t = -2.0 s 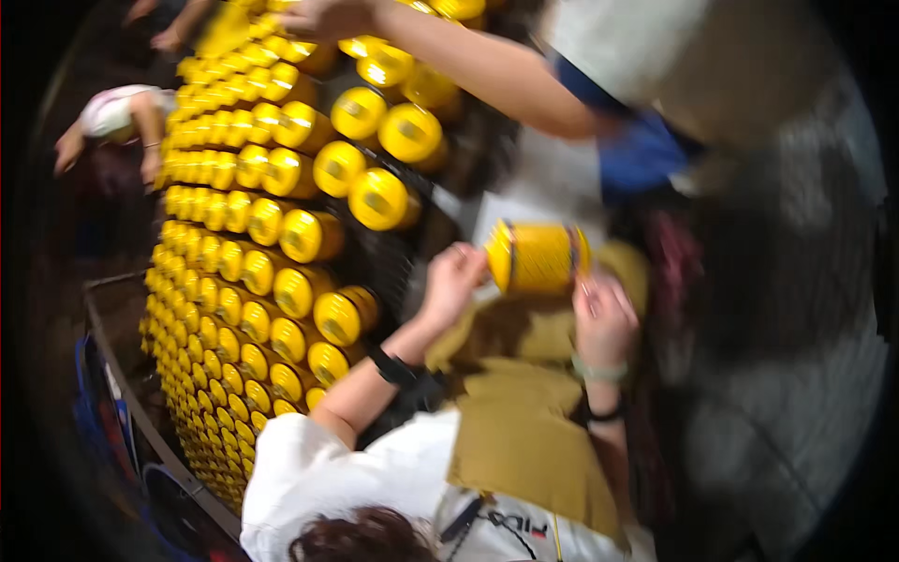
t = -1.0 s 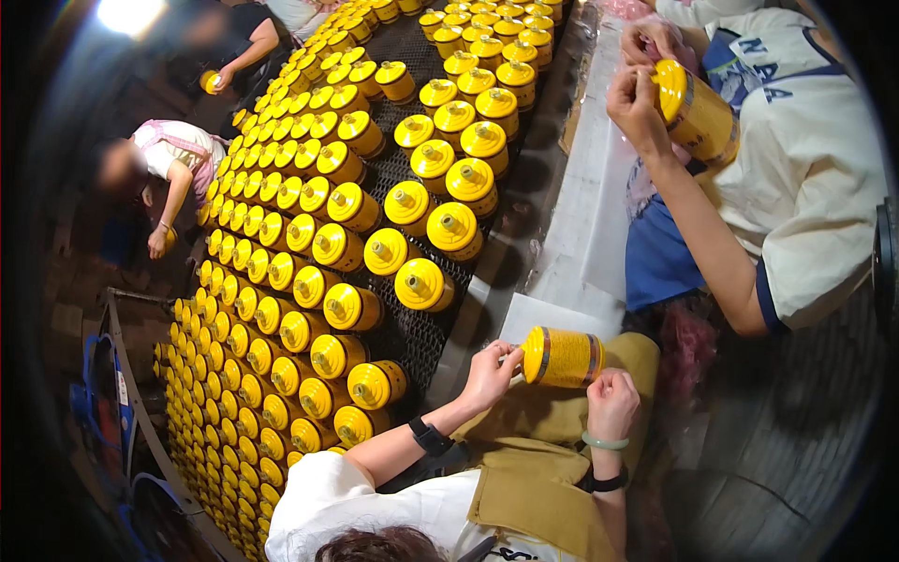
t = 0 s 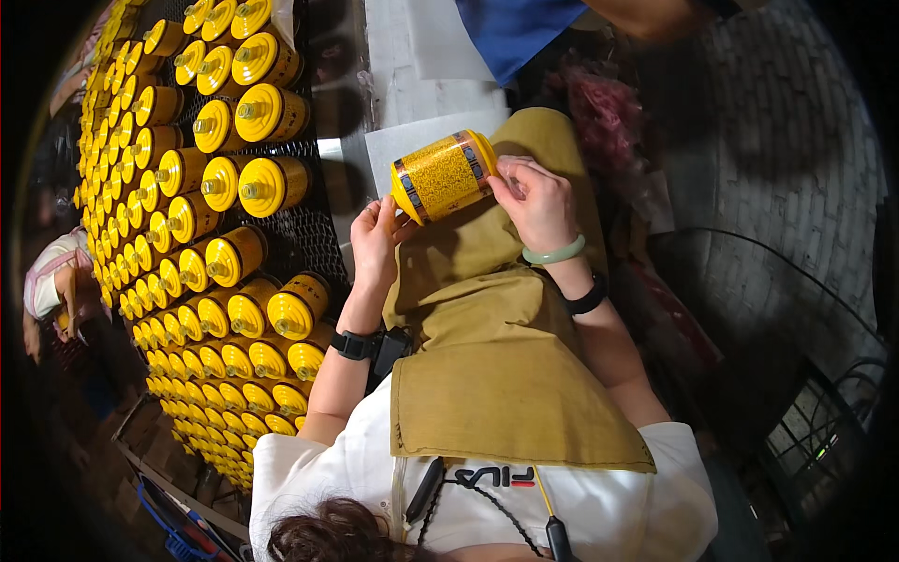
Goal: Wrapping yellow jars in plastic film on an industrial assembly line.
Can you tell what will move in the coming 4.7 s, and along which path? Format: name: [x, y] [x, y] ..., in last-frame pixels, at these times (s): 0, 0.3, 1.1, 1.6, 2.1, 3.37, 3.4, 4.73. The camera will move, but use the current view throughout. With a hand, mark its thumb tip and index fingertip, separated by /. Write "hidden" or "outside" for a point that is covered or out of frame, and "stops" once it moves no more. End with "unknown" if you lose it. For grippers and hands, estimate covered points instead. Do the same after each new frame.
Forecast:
yellow jar with patterned label: [444, 177] [444, 177] [446, 180] [445, 184] [450, 186] [448, 212] [448, 212] [286, 243]
clear pinkish plastic film: hidden hidden hidden hidden [520, 189] [513, 197] [510, 195] [623, 159]
left hand: [385, 195]/[399, 199] [387, 195]/[400, 197] [388, 200]/[400, 202] [388, 205]/[400, 205] [392, 208]/[402, 207] [387, 205]/[398, 208] [387, 206]/[398, 208] [278, 256]/[273, 250]
right hand: [495, 178]/[503, 171] [501, 173]/[507, 173] [503, 178]/[509, 178] [504, 188]/[508, 184] [513, 183]/[517, 178] [503, 215]/[506, 192] [502, 214]/[508, 193] [626, 162]/[624, 138]

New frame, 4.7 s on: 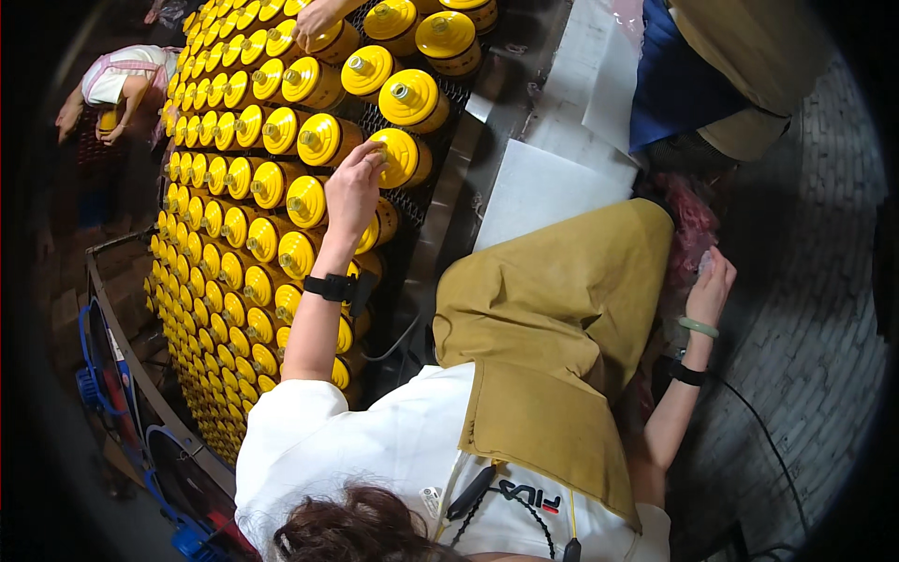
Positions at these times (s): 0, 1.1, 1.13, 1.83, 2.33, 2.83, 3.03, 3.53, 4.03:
yellow jar with patterned label: [375, 223] [518, 219] [531, 234] [560, 260] [546, 192] [504, 215] [389, 159] [341, 131] [349, 128]
yellow jar with patterned label: [364, 271] [364, 271] [364, 271] [364, 271] [364, 271] [364, 271] [364, 271] [364, 271] [362, 228]
clear pinkish plastic film: hidden hidden hidden hidden [551, 257] [712, 244] [673, 254] hidden hidden
left hand: [381, 166]/[380, 156] [468, 184]/[476, 189] [483, 193]/[491, 198] [534, 220]/[539, 223] [489, 171]/[497, 170] [440, 189]/[448, 189] [320, 169]/[327, 162] [318, 126]/[314, 122] [351, 230]/[341, 226]
right hand: [707, 266]/[715, 246] [561, 247]/[576, 213] [559, 249]/[575, 215] [582, 262]/[590, 253] [585, 271]/[577, 276] [708, 260]/[727, 205] [674, 266]/[670, 246] [633, 262]/[630, 240] [615, 266]/[609, 258]

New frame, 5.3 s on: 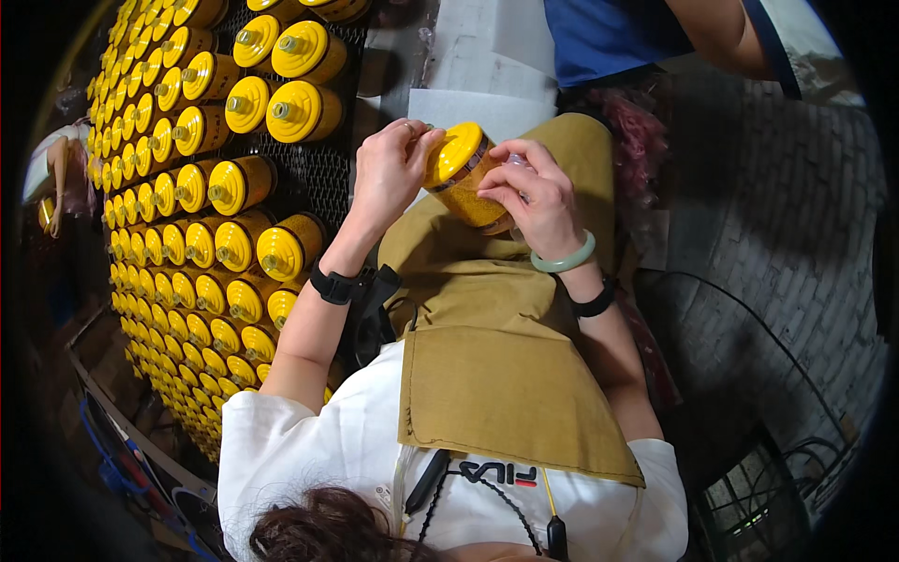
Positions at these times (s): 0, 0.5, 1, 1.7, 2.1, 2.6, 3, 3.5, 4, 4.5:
yellow jar with patterned label: [471, 176] [470, 165] [459, 170] [290, 188] [297, 180] stops
yellow jar with patterned label: [240, 184] [240, 184] [240, 184] [240, 184] [238, 182] [231, 170] [470, 208] [478, 215] stops
clear pinkish plastic film: [514, 171] [502, 185] [550, 117] [590, 162] [569, 175] [578, 191] [533, 202] stops
left hand: [435, 133]/[427, 134] [425, 134]/[417, 138] [378, 136]/[399, 132] [277, 190]/[272, 188] [221, 189]/[211, 193] [176, 190]/[183, 177] [427, 159]/[437, 156] [448, 167]/[461, 161] [435, 169]/[437, 170] [445, 170]/[444, 169]
right hand: [490, 189]/[491, 172] [499, 175]/[498, 172] [561, 135]/[570, 97] [569, 155]/[586, 148] [557, 157]/[566, 163] [578, 167]/[574, 152] [502, 200]/[507, 179] [498, 208]/[504, 184] [514, 205]/[513, 208] [494, 209]/[507, 186]

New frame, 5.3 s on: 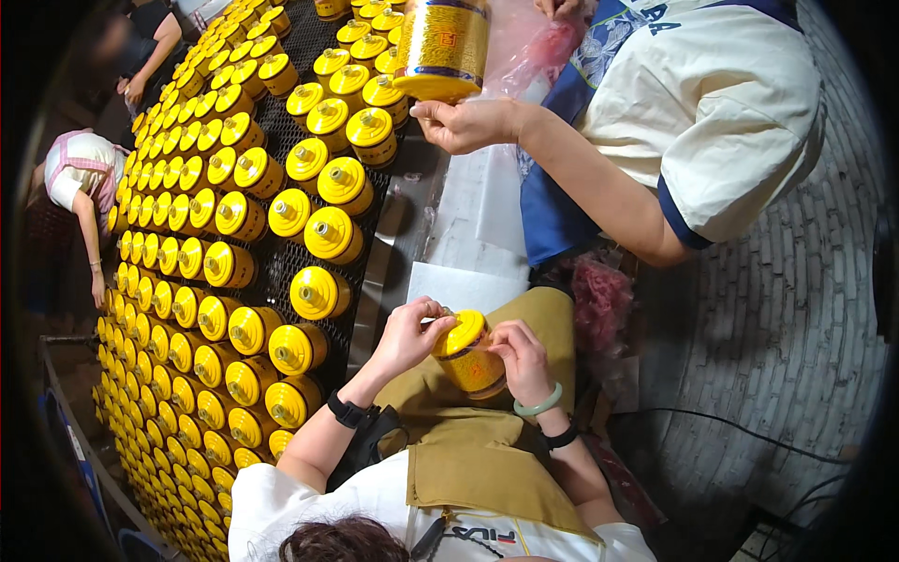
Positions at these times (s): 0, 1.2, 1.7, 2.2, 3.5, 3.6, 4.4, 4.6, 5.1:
yellow jar with patterned label: [469, 353] [472, 362] [466, 360] [441, 364] [459, 387] [462, 394] stops
clear pinkish plastic film: hidden hidden [494, 385] [545, 311] [503, 361] [512, 357] [510, 378] [506, 388] [500, 383]
left hand: [448, 321]/[441, 320] [444, 321]/[438, 322] [430, 315]/[428, 322] [393, 304]/[407, 306] [414, 350]/[418, 354] [423, 356]/[425, 359] [415, 360]/[418, 363] stops
right hand: [493, 342]/[496, 339] [480, 384]/[484, 377] [472, 408]/[454, 397] [543, 336]/[562, 295] [514, 349]/[506, 354] [530, 332]/[516, 338] [496, 381]/[499, 369] [486, 393]/[485, 386] [501, 369]/[494, 373]

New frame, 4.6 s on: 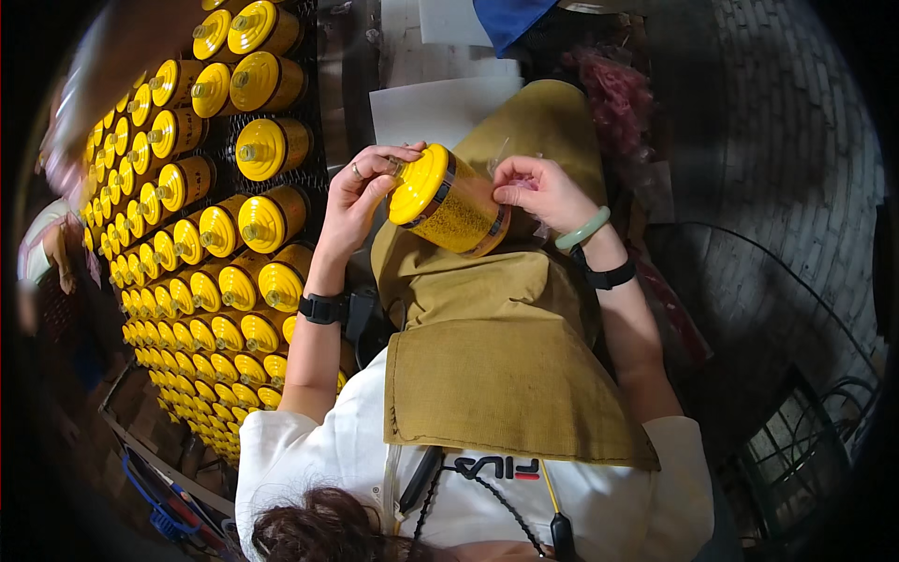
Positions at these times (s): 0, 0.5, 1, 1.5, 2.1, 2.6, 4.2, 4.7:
yellow jar with patterned label: [449, 200] [445, 199] [436, 201] [396, 200] [328, 184] [186, 174] [215, 156] [215, 156]
yellow jar with patterned label: [271, 219] [271, 219] [271, 219] [271, 219] [271, 219] [271, 219] [447, 218] [469, 215]
clear pinkish plastic film: [517, 180] [506, 172] [501, 132] [510, 148] [625, 172] [703, 155] hidden hidden
left hand: [392, 176]/[395, 180] [388, 174]/[392, 180] [342, 178]/[351, 166] [305, 183]/[334, 151] [249, 193]/[255, 176] [158, 199]/[157, 192] [378, 189]/[392, 189] [426, 175]/[435, 168]
right hand: [493, 191]/[489, 182] [502, 152]/[495, 161] [514, 92]/[499, 96] [526, 115]/[507, 112] [662, 136]/[643, 98] [705, 140]/[721, 133] [454, 222]/[450, 184] [489, 216]/[493, 197]

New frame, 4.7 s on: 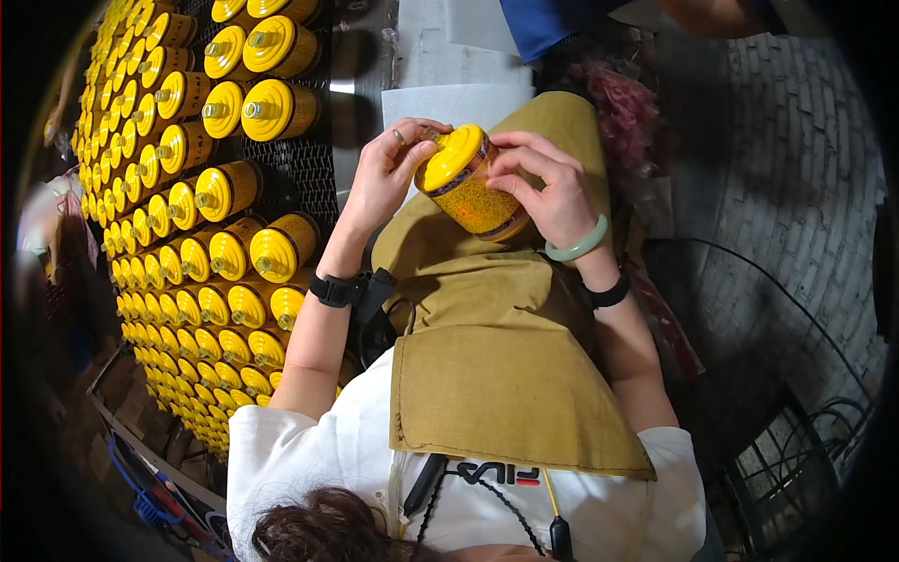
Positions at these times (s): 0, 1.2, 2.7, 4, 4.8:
yellow jar with patterned label: [473, 181] [410, 164] hidden [278, 175] [278, 175]
yellow jar with patterned label: [226, 190] [226, 190] [257, 175] [472, 183] [432, 180]
clear pinkish plastic film: hidden [578, 79] [534, 178] [512, 191] [585, 137]
left hand: [431, 143]/[441, 138] [341, 145]/[357, 142] [187, 182]/[194, 175] [416, 152]/[412, 155] [355, 158]/[375, 150]
right hand: [494, 184]/[498, 164] [627, 109]/[606, 53] [520, 165]/[515, 153] [501, 190]/[506, 185] [623, 141]/[616, 88]

